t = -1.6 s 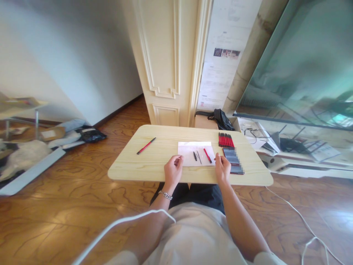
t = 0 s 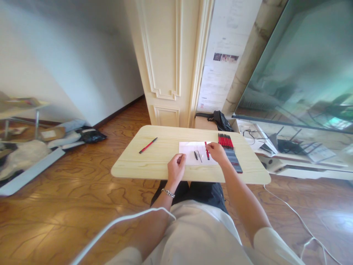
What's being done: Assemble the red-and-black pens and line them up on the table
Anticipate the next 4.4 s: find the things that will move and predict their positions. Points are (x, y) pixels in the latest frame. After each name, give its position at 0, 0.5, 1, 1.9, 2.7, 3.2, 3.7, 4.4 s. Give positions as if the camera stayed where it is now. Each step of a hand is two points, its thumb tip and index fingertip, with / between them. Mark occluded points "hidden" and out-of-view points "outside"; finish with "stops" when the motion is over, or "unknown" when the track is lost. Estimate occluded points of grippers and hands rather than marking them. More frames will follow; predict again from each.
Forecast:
red pen barrel: (207, 151) (195, 151) (192, 153) (194, 157) stops
thin pen ink refill: (200, 156) (200, 156) (200, 156) (200, 156) (200, 156) (200, 159) (199, 155) (198, 146)
left hand: (186, 157)/(186, 157) (196, 155)/(196, 153) (194, 157)/(194, 156) stops
right hand: (206, 146)/(206, 150) (202, 149)/(198, 149) (202, 156)/(202, 155) (200, 151)/(198, 150) (202, 153)/(201, 154) (200, 153)/(202, 152) (201, 152)/(201, 152) (202, 138)/(200, 138)

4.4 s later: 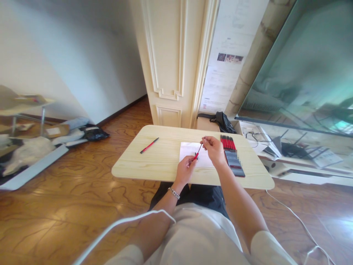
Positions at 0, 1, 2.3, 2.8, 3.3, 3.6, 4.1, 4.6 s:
black pen grip tip: (196, 155) (196, 155) (196, 155) (197, 158) (205, 140) (204, 138) (201, 141) (198, 150)
right hand: (204, 140)/(203, 139) (200, 156)/(200, 158) (199, 146)/(199, 146) (197, 155)/(199, 156) (208, 136)/(206, 135) (207, 134)/(206, 133) (204, 137)/(204, 136) (200, 145)/(200, 145)

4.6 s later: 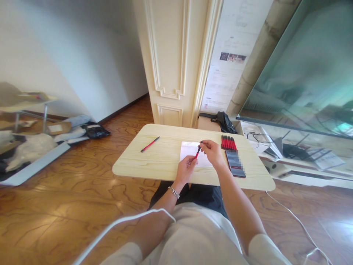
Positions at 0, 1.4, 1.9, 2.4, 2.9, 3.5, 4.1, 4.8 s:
right hand: (201, 145)/(200, 144) (198, 149)/(200, 152) (204, 145)/(200, 146) (204, 145)/(201, 147) (197, 145)/(195, 148) (197, 145)/(195, 146) (198, 146)/(197, 148) (198, 148)/(200, 152)

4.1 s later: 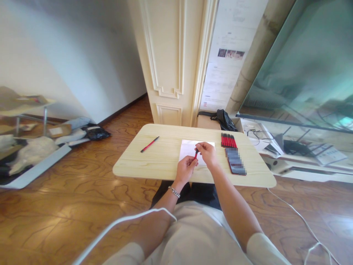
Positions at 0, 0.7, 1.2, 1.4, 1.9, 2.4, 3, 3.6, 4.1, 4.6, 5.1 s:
red pen barrel: (196, 155) (197, 156) (196, 156) (196, 157) (197, 156) (197, 155) (214, 149) (219, 153) (220, 153) (212, 151) (211, 155)
black pen grip tip: (197, 150) (199, 151) (197, 150) (198, 152) (199, 151) (199, 151) (202, 151) (206, 162) (207, 161) (201, 153) (199, 156)
left hand: (197, 160)/(197, 161) (198, 162)/(197, 163) (198, 161)/(197, 162) (198, 162)/(197, 163) (199, 162)/(197, 164) (198, 161)/(197, 163) (193, 157)/(197, 160) (186, 160)/(187, 156) (188, 162)/(189, 158) (190, 163)/(192, 162) (191, 163)/(192, 162)
right hand: (198, 145)/(196, 147) (198, 147)/(199, 150) (201, 146)/(196, 147) (199, 147)/(198, 151) (200, 147)/(197, 149) (201, 147)/(198, 147) (215, 146)/(208, 148) (228, 145)/(220, 153) (228, 144)/(222, 151) (219, 144)/(209, 150) (201, 155)/(202, 157)

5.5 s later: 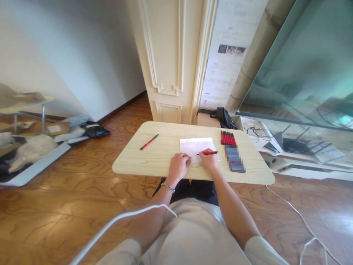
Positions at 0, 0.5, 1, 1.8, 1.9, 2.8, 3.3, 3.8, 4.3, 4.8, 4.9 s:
red pen barrel: (211, 153) (214, 153) (219, 149) (215, 150) (213, 149) (202, 157) (243, 138) (239, 141) (237, 140) stops
black pen grip tip: (200, 154) (200, 152) (208, 160) (206, 157) (203, 156) (193, 146) (242, 133) (237, 137) (235, 135) hidden hidden
left hand: (191, 160)/(192, 159) (190, 160)/(192, 159) (188, 159)/(190, 157) (185, 157)/(187, 155) (187, 157)/(189, 156) (200, 151)/(198, 154) (185, 153)/(184, 153) (185, 155)/(184, 154) (185, 155)/(184, 154) (171, 150)/(171, 148) (161, 147)/(161, 145)
right hand: (201, 153)/(202, 155) (205, 149)/(204, 154) (227, 142)/(215, 146) (224, 140)/(222, 140) (222, 141)/(221, 141) (203, 163)/(201, 160) (242, 140)/(241, 142) (240, 144)/(240, 145) (238, 142)/(238, 144) (237, 137)/(238, 139) (232, 137)/(231, 140)

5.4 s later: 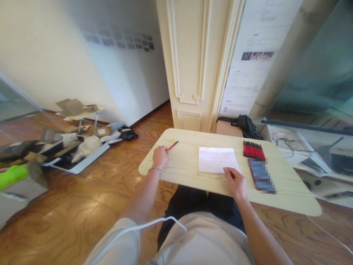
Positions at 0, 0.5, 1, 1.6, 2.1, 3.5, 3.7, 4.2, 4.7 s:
red-and-black pen: (170, 148) (206, 155) (222, 164) (219, 169) (219, 169) (216, 167) (217, 170) stops
left hand: (169, 150)/(169, 151) (204, 163)/(205, 165) (217, 170)/(217, 169) (207, 167)/(207, 167) (206, 163)/(205, 164) (218, 163)/(217, 165) (219, 165)/(219, 167) stops
right hand: (226, 169)/(224, 170) (219, 161)/(217, 159) (220, 160)/(220, 158) (218, 162)/(219, 165) (233, 163)/(229, 172) (219, 154)/(215, 155) (217, 154)/(215, 159) (221, 153)/(215, 155) (218, 156)/(215, 158)

